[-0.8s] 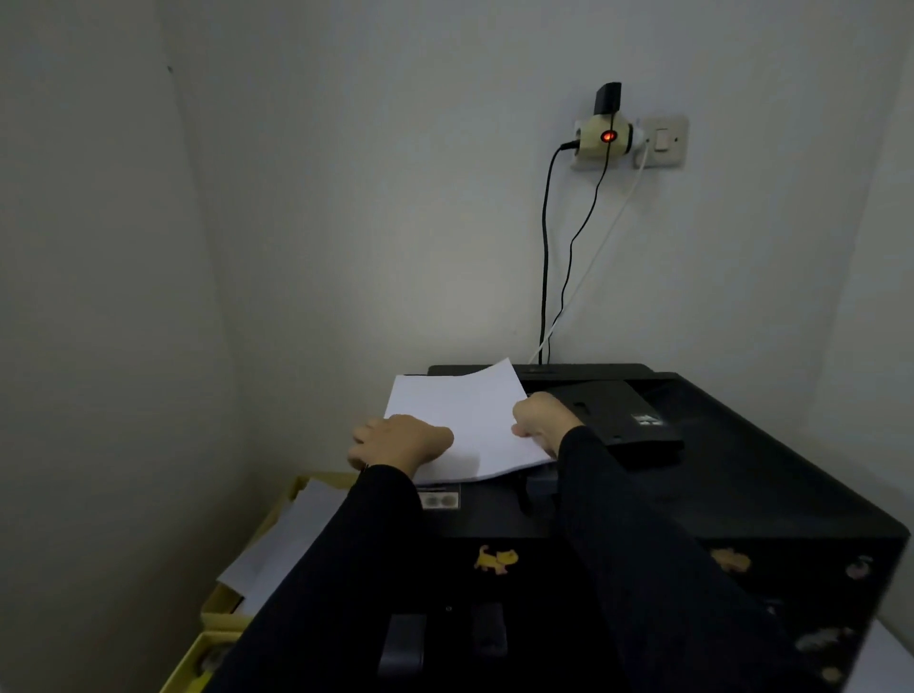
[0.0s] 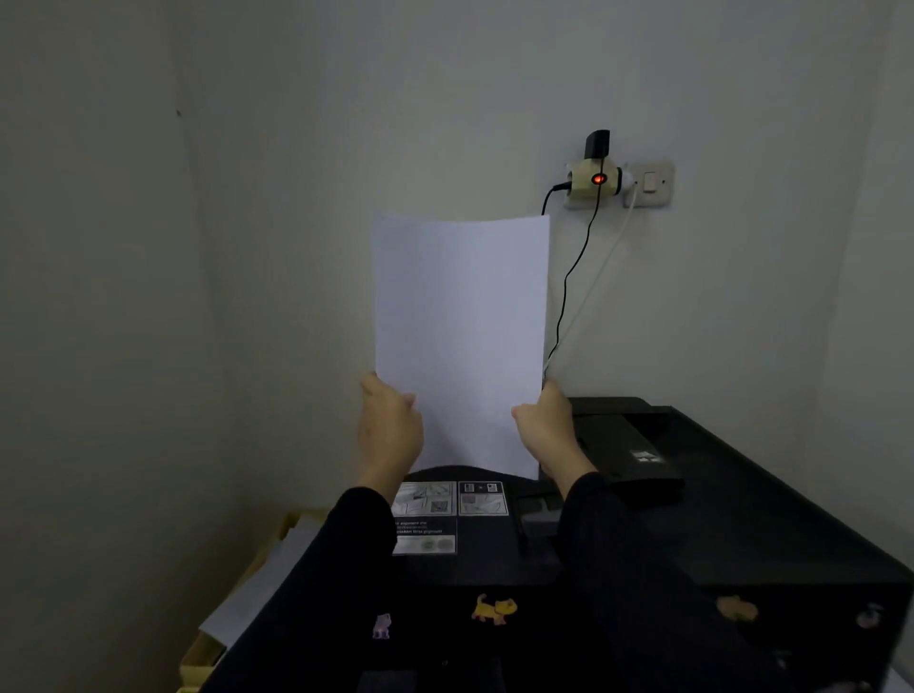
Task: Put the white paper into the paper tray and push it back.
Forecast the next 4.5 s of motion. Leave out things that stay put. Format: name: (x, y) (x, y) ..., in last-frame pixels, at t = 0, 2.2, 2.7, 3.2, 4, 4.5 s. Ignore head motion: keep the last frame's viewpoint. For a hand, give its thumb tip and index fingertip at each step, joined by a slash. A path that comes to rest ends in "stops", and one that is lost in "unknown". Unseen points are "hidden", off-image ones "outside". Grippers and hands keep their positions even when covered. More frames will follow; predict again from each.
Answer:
stack of white paper: (461, 344) outside outside outside outside outside
left hand: (397, 404)/(375, 384) outside outside outside outside outside
right hand: (525, 413)/(522, 392) outside outside outside outside outside

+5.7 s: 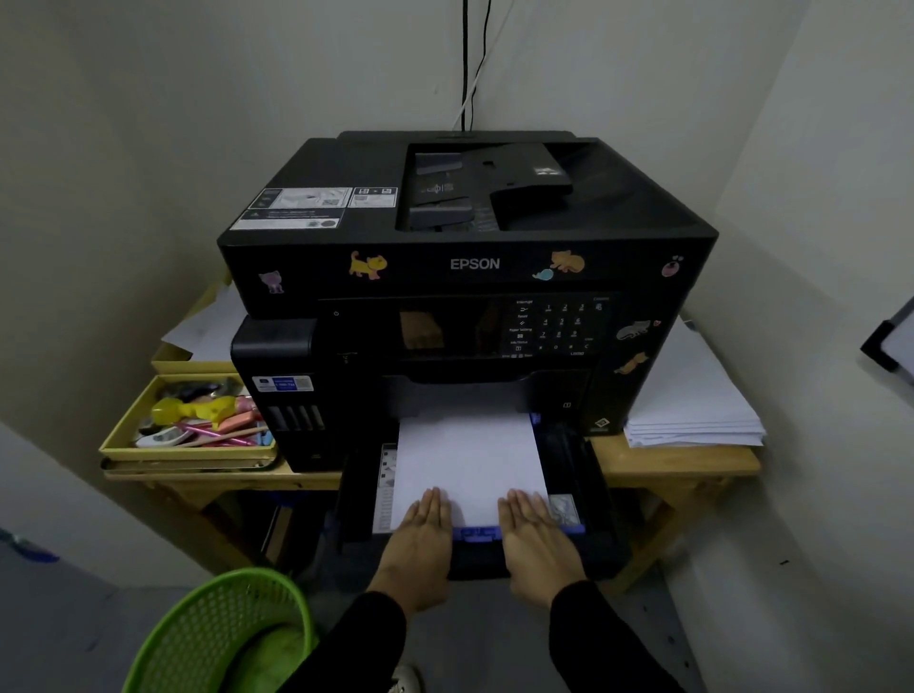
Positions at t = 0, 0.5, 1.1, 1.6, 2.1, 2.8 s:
stack of white paper: (468, 462) (472, 425) (465, 423) (470, 407) hidden hidden
black printer paper tray: (476, 504) (470, 466) (469, 460) (473, 431) (476, 415) (485, 413)
left hand: (441, 559)/(445, 486) (446, 483)/(421, 419) (441, 416)/(391, 482) (410, 380)/(429, 413) (417, 382)/(424, 397) (438, 377)/(431, 419)
right hand: (511, 559)/(502, 483) (498, 486)/(503, 421) (539, 409)/(583, 469) (547, 364)/(569, 419) (543, 370)/(551, 398) (546, 373)/(561, 401)

